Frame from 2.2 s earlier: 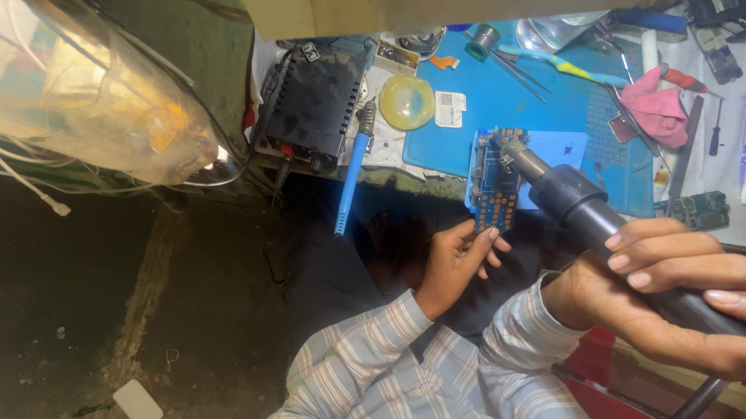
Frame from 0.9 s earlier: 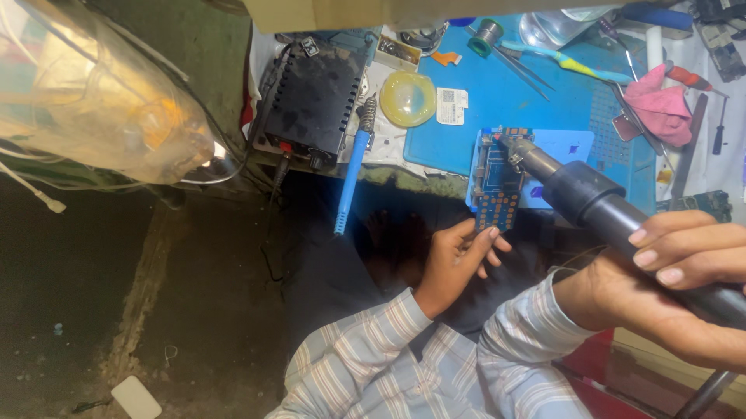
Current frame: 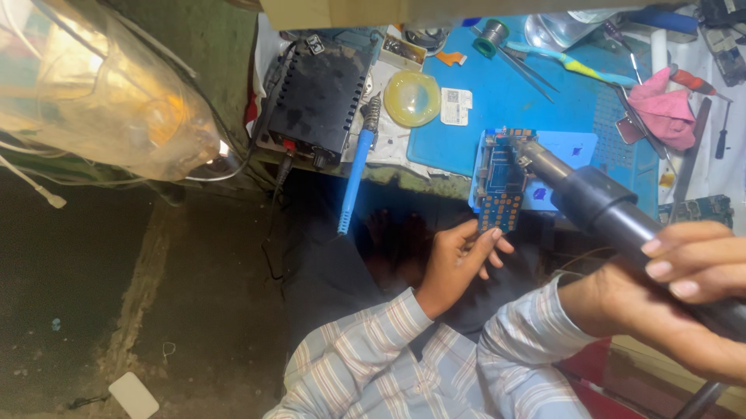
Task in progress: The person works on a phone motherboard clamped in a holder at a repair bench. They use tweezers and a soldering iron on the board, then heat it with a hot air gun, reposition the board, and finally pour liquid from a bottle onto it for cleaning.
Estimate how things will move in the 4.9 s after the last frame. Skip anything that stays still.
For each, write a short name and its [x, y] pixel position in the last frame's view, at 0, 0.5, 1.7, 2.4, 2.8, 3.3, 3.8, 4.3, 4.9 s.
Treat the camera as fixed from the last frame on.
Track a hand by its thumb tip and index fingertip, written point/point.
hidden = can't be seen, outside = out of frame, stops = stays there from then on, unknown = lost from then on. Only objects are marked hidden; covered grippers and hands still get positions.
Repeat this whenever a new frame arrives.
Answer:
right hand: outside/[699, 292] outside/[699, 286] outside/[708, 289] outside/[723, 264] outside/[717, 268] outside/[707, 278] outside/[722, 269] outside/[720, 272] outside/[712, 277]

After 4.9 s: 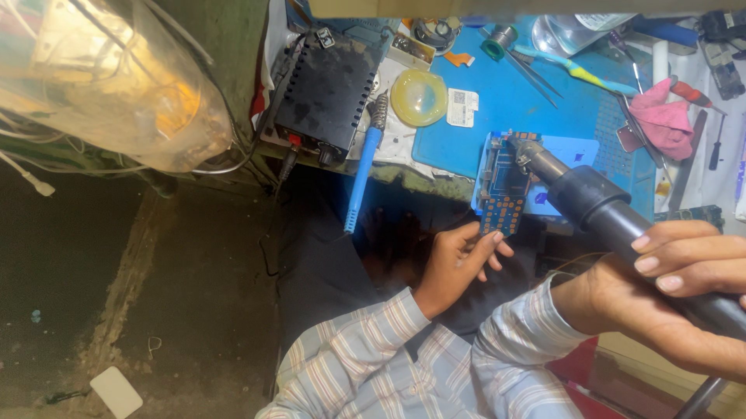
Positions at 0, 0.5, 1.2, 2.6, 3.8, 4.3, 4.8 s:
black hot air gun: [619, 225] [618, 225] [624, 226] [619, 223] [682, 261] [687, 292] [663, 302]
right hand: outside/[707, 285] outside/[720, 276] outside/[712, 287] outside/[735, 274] outside/[739, 358] outside outside/[736, 340]

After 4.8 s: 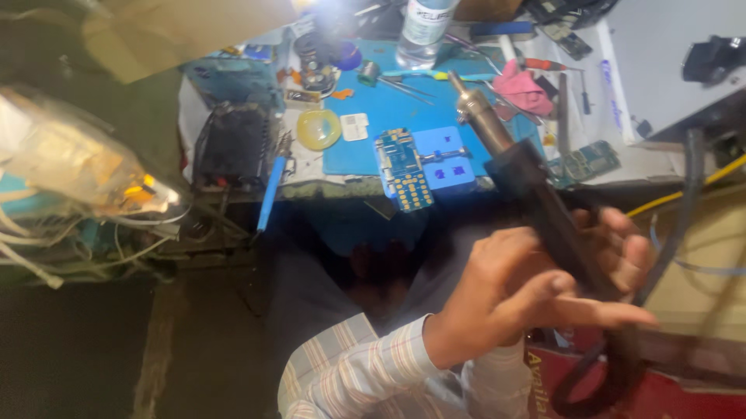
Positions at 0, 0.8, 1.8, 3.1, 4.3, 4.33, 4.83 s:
black hot air gun: [548, 221] [490, 208] [497, 202] [563, 227] [699, 129] [694, 126] hidden
left hand: [576, 291]/[571, 236] [520, 254]/[508, 244] [520, 258]/[507, 248] [546, 283]/[554, 243] [480, 309]/[485, 296] [480, 310]/[485, 297] [445, 280]/[452, 278]
right hand: [658, 314]/[647, 242] [584, 353]/[573, 332] outside [556, 284]/[566, 261] [679, 146]/[690, 138] [675, 148]/[683, 142] [483, 206]/[470, 211]

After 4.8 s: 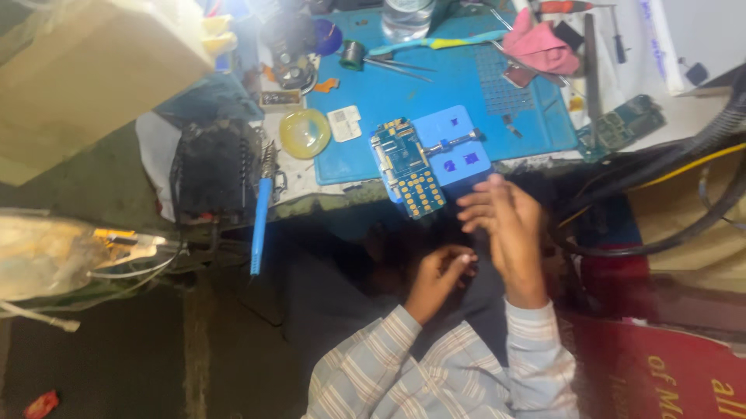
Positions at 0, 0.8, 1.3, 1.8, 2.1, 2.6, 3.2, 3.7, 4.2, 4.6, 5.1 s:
phone motherboard clamped in blue holder: [424, 158] [424, 164] [369, 308] [432, 388] [379, 264] [431, 170] [434, 171] [435, 173] [433, 174] [398, 181] [411, 188]
flat metal file: [593, 77] [593, 77] [593, 77] [593, 77] [593, 77] [593, 77] [559, 127] [461, 119] [452, 122] [465, 148] [493, 158]
left hand: [466, 259]/[472, 254] [399, 220]/[409, 209] [349, 343]/[343, 328] [336, 355]/[333, 339] [349, 316]/[350, 301] [400, 219]/[407, 214] [417, 210]/[433, 212] [419, 211]/[436, 212] [419, 210]/[435, 210] [365, 205]/[370, 209] [410, 227]/[419, 211]
right hand: [501, 179]/[486, 185] [483, 183]/[485, 168] [460, 305]/[455, 295] [464, 388]/[458, 374] [468, 269]/[466, 263] [584, 124]/[593, 117] [578, 164]/[577, 153] [538, 150]/[497, 116] [534, 134]/[488, 118] [510, 188]/[501, 152] [514, 209]/[514, 172]

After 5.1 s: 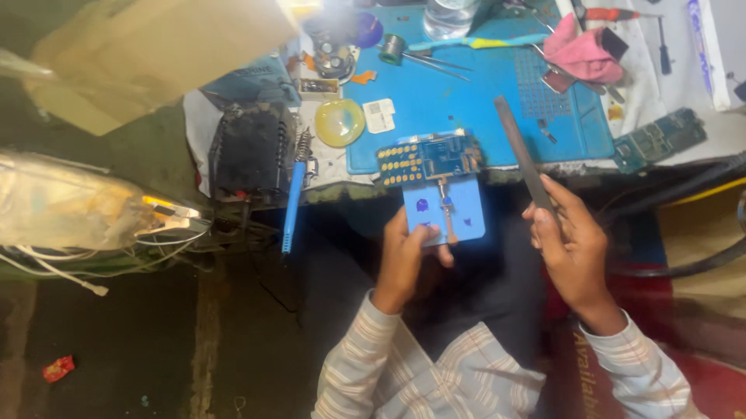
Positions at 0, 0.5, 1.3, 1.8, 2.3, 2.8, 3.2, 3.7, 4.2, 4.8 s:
phone motherboard clamped in blue holder: [438, 184] [432, 181] [432, 182] [430, 180] [428, 176] [430, 178] [429, 179] [429, 178] [429, 181] [410, 273]
flat metal file: [525, 161] [522, 204] [520, 206] [516, 204] [522, 207] [513, 210] [509, 217] [517, 214] [526, 209] [546, 90]
left hand: [432, 224]/[441, 209] [413, 208]/[421, 205] [412, 207]/[420, 204] [410, 204]/[418, 202] [406, 198]/[416, 196] [408, 200]/[415, 200] [408, 201]/[418, 199] [406, 200]/[416, 196] [406, 201]/[413, 197] [380, 287]/[390, 273]
right hand: [539, 214]/[542, 178] [536, 251]/[537, 221] [539, 256]/[538, 224] [538, 262]/[535, 225] [529, 246]/[537, 217] [524, 250]/[528, 222] [525, 255]/[521, 226] [538, 255]/[529, 226] [543, 251]/[538, 222] [557, 109]/[567, 107]

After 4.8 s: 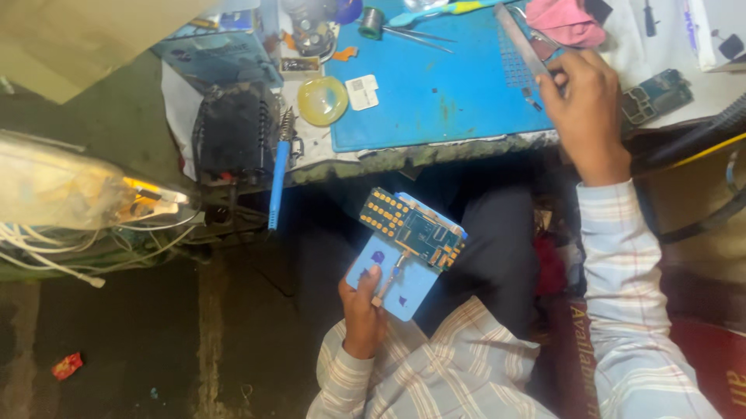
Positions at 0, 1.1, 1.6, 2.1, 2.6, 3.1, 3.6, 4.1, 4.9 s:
phone motherboard clamped in blue holder: [403, 251] [396, 250] [416, 246] [421, 247] [416, 248] [438, 235] [449, 136] [438, 129] [439, 120]
left hand: [374, 266]/[384, 253] [372, 274]/[383, 268] [394, 262]/[402, 262] [398, 260]/[406, 266] [394, 260]/[403, 264] [398, 250]/[415, 245] [414, 178]/[419, 165] [445, 193]/[410, 162] [441, 184]/[426, 168]
right hand: [543, 78]/[553, 75] [475, 218]/[472, 211] [436, 132]/[416, 114] [434, 90]/[414, 81] [506, 128]/[508, 124] [617, 254]/[640, 236] [496, 252]/[514, 226] [452, 145]/[460, 139] [437, 135]/[444, 130]

